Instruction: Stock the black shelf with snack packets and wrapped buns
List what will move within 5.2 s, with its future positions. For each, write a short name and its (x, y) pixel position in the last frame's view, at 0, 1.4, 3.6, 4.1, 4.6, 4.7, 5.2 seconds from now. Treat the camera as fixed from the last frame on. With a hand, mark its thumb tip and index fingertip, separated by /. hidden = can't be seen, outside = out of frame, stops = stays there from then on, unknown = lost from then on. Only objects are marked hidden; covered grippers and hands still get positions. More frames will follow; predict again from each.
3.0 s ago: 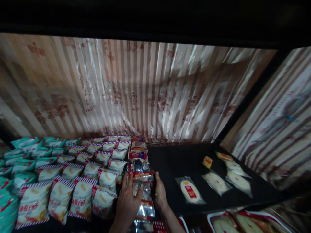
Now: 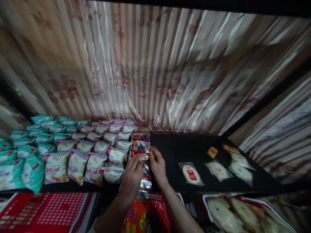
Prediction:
left hand: (141, 166)/(143, 162) (147, 185)/(149, 172) outside unknown

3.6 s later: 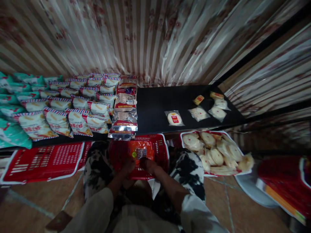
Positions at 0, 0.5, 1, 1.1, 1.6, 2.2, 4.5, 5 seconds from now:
red and silver foil snack packet: hidden hidden (162, 180) (170, 192) (180, 213) hidden (123, 75) (117, 75)

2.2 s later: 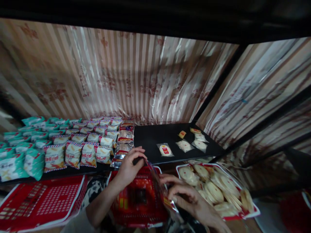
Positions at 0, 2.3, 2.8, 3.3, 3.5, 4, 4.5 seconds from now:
red and silver foil snack packet: (160, 188) (126, 119) (122, 121) (122, 118) (124, 123) (124, 123) (127, 123)
right hand: (173, 195)/(168, 201) (132, 119)/(131, 119) (131, 122)/(131, 123) unknown

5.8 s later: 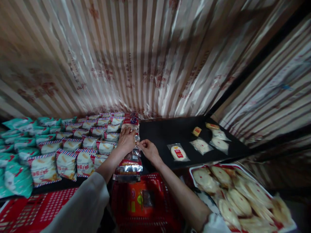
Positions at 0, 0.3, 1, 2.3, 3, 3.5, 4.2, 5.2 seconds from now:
red and silver foil snack packet: (132, 153) (132, 156) (129, 187) (124, 133) (127, 128) stops
left hand: (134, 137)/(135, 131) (135, 139)/(135, 131) (137, 144)/(134, 133) (133, 162)/(131, 148) (132, 155)/(132, 141) (132, 157)/(133, 145) (131, 156)/(133, 146) (131, 158)/(133, 148)
right hand: (138, 143)/(140, 146) (140, 150)/(141, 152) (136, 179)/(140, 183) (136, 140)/(139, 145) (139, 138)/(141, 144) (123, 126)/(126, 119) (123, 130)/(125, 123) (122, 132)/(122, 126)

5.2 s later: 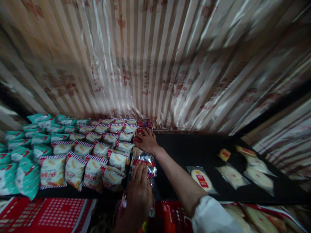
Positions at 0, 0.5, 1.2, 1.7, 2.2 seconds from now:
left hand: (144, 179)/(148, 167) (140, 179)/(144, 168) (141, 178)/(143, 166) (146, 173)/(148, 160) (149, 167)/(148, 155)
right hand: (134, 143)/(135, 135) (135, 138)/(134, 134) (137, 137)/(138, 132) (150, 134)/(148, 131) (150, 136)/(148, 133)

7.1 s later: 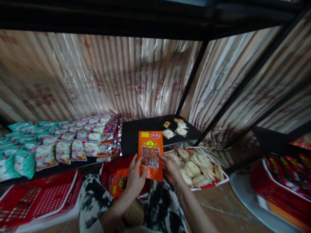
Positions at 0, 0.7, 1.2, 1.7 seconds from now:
orange spicy strip snack packet: (151, 155) (154, 153) (143, 134) (137, 136)
left hand: (143, 167)/(143, 158) (140, 147)/(145, 144) (136, 133)/(137, 135) (133, 132)/(134, 135)
right hand: (157, 154)/(158, 155) (158, 151)/(157, 143) (150, 135)/(150, 139) (143, 138)/(148, 145)

